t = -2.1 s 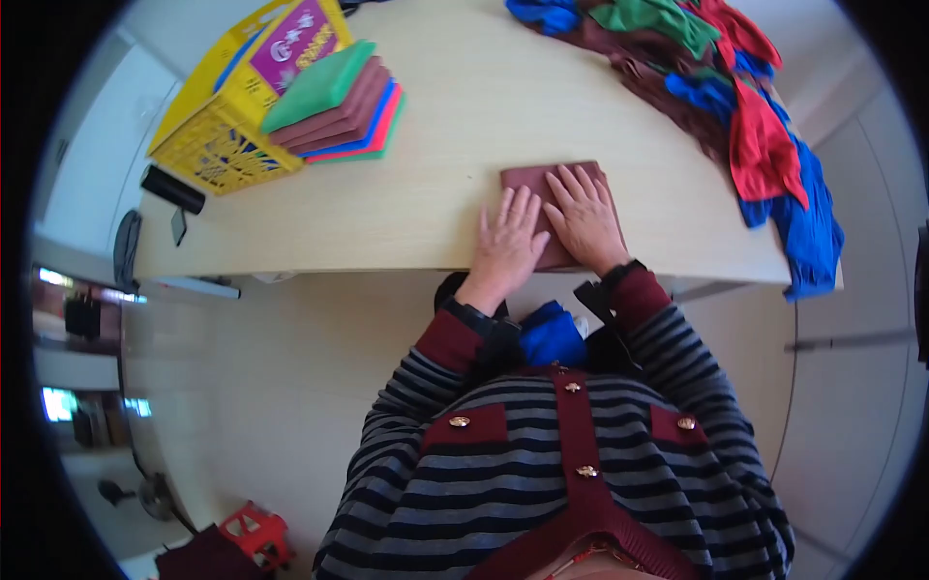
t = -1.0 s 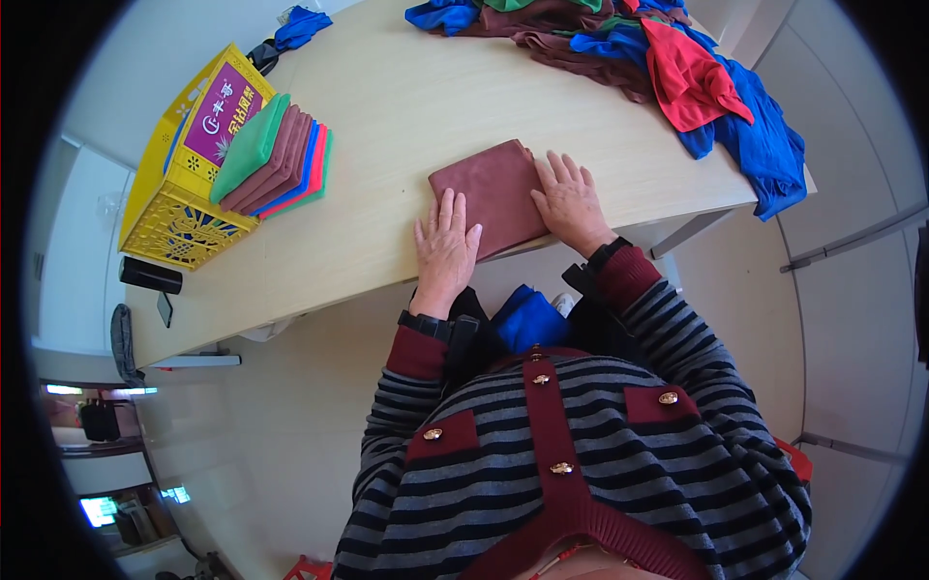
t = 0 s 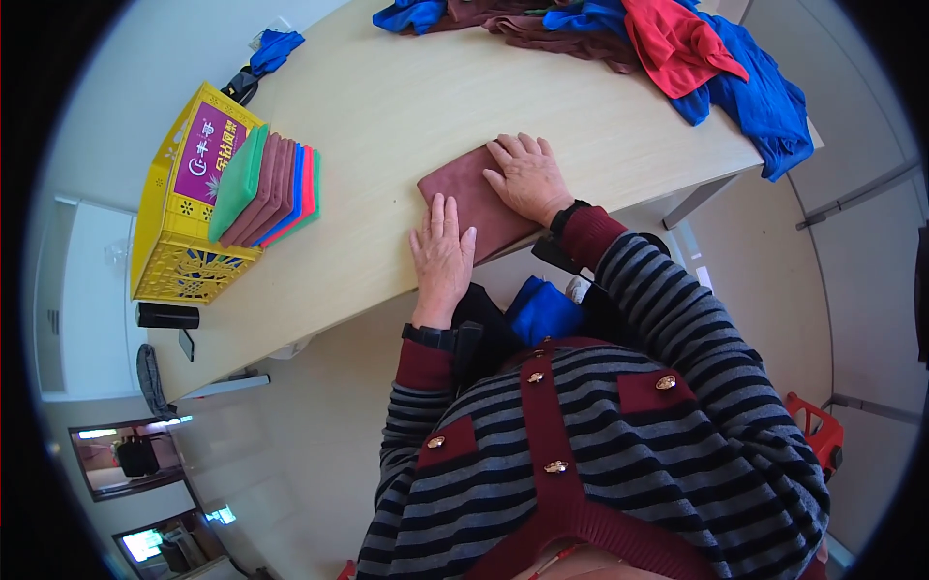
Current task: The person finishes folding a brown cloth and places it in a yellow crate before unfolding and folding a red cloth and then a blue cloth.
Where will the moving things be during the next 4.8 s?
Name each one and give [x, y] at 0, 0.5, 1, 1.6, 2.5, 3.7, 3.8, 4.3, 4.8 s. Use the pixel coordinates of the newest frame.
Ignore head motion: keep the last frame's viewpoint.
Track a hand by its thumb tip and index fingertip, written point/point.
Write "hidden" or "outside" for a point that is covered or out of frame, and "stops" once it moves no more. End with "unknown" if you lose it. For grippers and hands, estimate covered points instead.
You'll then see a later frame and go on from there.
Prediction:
left hand: [472, 231]/[449, 200] [459, 205]/[440, 179] [462, 209]/[441, 183] [475, 227]/[450, 197] [471, 226]/[446, 197] [491, 194]/[462, 165] [493, 197]/[463, 167] [484, 207]/[453, 177] [465, 225]/[434, 200]
right hand: [485, 172]/[494, 146] [457, 203]/[451, 173] [489, 179]/[490, 147] [450, 220]/[448, 184] [530, 189]/[530, 155] [469, 202]/[468, 164] [469, 202]/[470, 163] [489, 181]/[495, 146] [501, 181]/[508, 145]

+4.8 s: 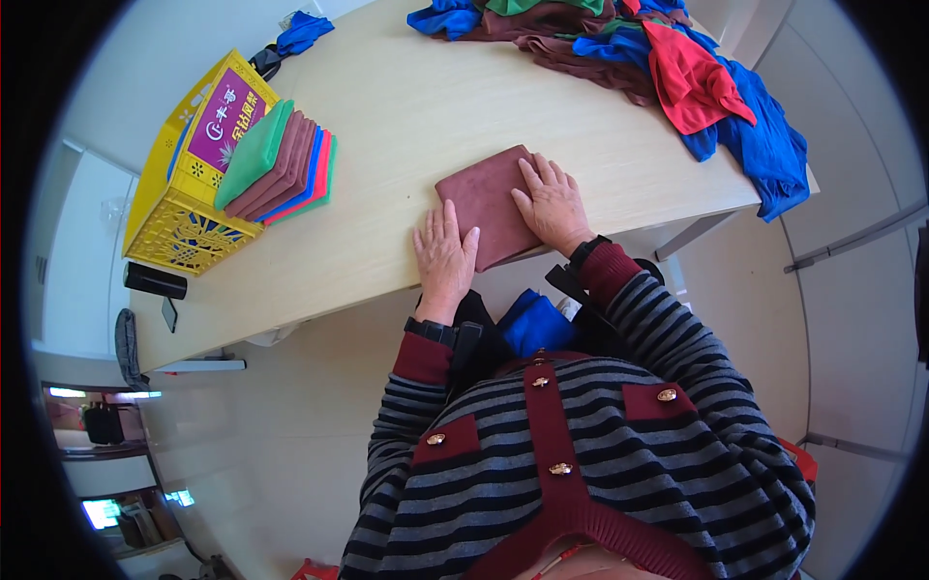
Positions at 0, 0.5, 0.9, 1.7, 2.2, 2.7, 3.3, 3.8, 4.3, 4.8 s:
folded brown cloth: [495, 206] [461, 247] [434, 282] [252, 142] [257, 136] [244, 149] stops
red cloth: [694, 81] [694, 81] [694, 81] [694, 81] [694, 81] [694, 81] [675, 76] [735, 80] [782, 297] [831, 280]
left hand: [474, 229]/[446, 201] [433, 295]/[438, 291] [404, 291]/[409, 275] [226, 159]/[231, 155] [231, 150]/[241, 141] [350, 216]/[355, 215] [431, 252]/[430, 252] [446, 243]/[443, 244] [446, 246]/[445, 247] [452, 249]/[451, 248]

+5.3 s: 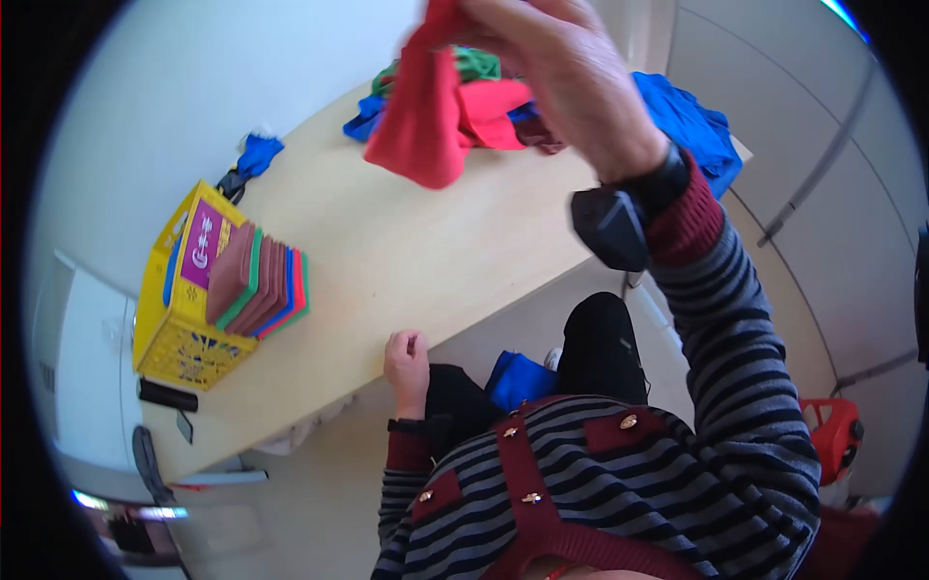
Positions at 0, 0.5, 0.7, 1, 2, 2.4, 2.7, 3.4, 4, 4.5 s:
red cloth: [436, 109] [473, 237] [485, 235] [497, 237] [364, 204] [429, 262] [432, 270] [428, 285] [422, 288] [425, 277]
left hand: [418, 336]/[415, 338] [399, 304]/[397, 302] [388, 262]/[388, 257] [368, 213]/[370, 207] [180, 249]/[187, 236] [246, 251]/[252, 248] [280, 256]/[285, 258] [429, 257]/[424, 259] [425, 269]/[424, 270] [393, 232]/[400, 221]
right hand: outside [614, 137]/[601, 128] [639, 144]/[627, 134] [653, 167]/[642, 157] [694, 73]/[682, 65] [592, 92]/[588, 92] [540, 137]/[540, 141] [438, 255]/[439, 250] [437, 278]/[442, 271] [460, 257]/[463, 250]

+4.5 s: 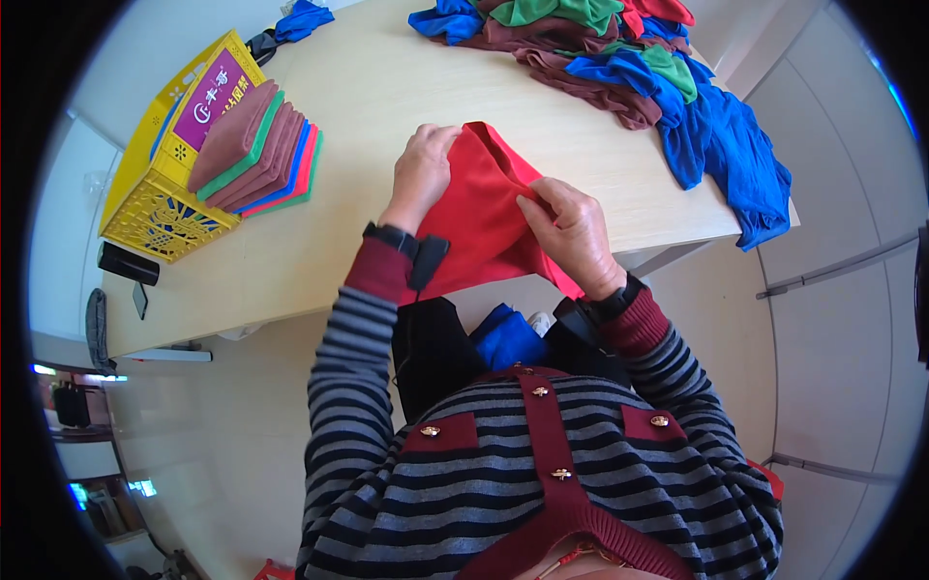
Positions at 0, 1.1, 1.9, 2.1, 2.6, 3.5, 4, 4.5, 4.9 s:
red cloth: [479, 210] [551, 135] [464, 169] [391, 177] [513, 198] [534, 190] [529, 187] [506, 184] [497, 172]
left hand: [441, 143]/[453, 135] [359, 88]/[354, 80] [246, 115]/[246, 115] [230, 57]/[232, 59] [510, 88]/[510, 79] [445, 250]/[447, 242] [458, 260]/[458, 254] [443, 271]/[438, 260] [402, 249]/[405, 235]
right hand: [524, 202]/[530, 196] [736, 107]/[729, 104] [638, 132]/[629, 125] [549, 209]/[539, 210] [600, 229]/[596, 235] [628, 228]/[620, 215] [622, 216]/[618, 213] [612, 184]/[609, 183] [605, 166]/[604, 164]

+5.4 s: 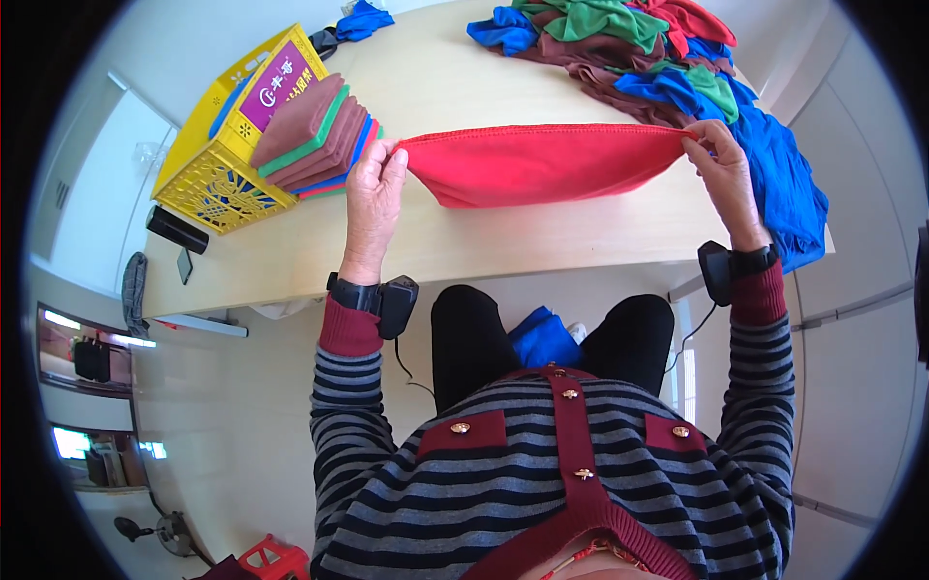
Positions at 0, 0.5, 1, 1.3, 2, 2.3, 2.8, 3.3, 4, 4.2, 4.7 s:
red cloth: [540, 164] [537, 180] [522, 152] [522, 162] [512, 158] [519, 75] [522, 178] [522, 201] stops
left hand: [404, 152]/[404, 149] [352, 118]/[362, 111] [352, 131]/[359, 127] [364, 141]/[367, 128] [359, 97]/[365, 107] [366, 42]/[373, 51] [420, 238]/[421, 233] [419, 259]/[421, 255] [483, 226]/[472, 195] [475, 225]/[467, 193] [493, 187]/[486, 160]
right hand: [685, 137]/[683, 132] [717, 97]/[702, 94] [697, 101]/[688, 105] [700, 104]/[689, 108] [666, 85]/[659, 88] [652, 31]/[649, 30] [619, 228]/[618, 223] [616, 249]/[616, 246] [580, 203]/[598, 175] [588, 197]/[603, 170] [541, 183]/[553, 155]

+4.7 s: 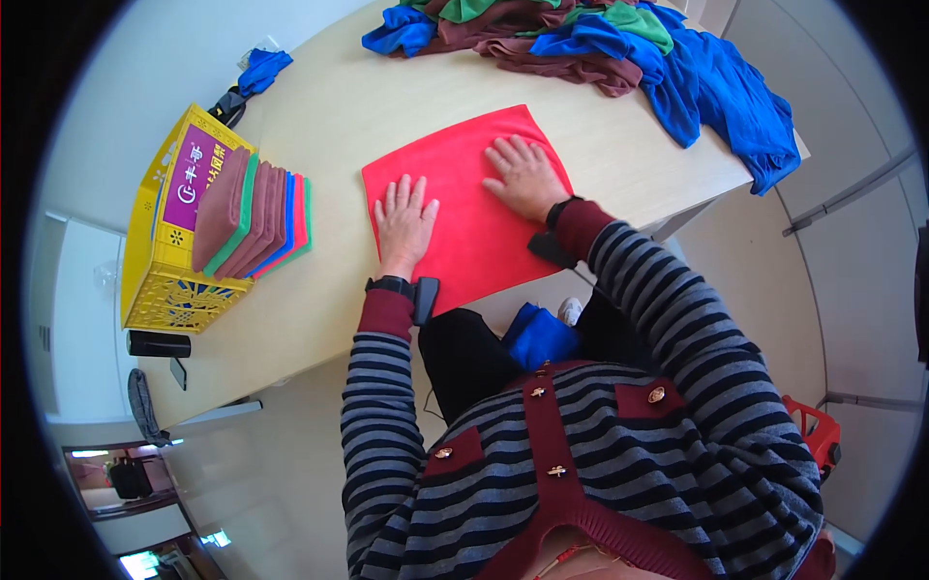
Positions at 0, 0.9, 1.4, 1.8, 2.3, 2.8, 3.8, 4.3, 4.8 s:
left hand: [438, 206]/[421, 180] [432, 167]/[415, 147] [407, 172]/[383, 158] [387, 205]/[362, 191] [446, 256]/[423, 228] [431, 261]/[404, 237] [438, 255]/[414, 228] unknown
right hand: [485, 187]/[488, 151] [449, 155]/[452, 131] [497, 138]/[504, 112] [537, 150]/[541, 123] [457, 265]/[452, 226] [551, 212]/[553, 178] unknown

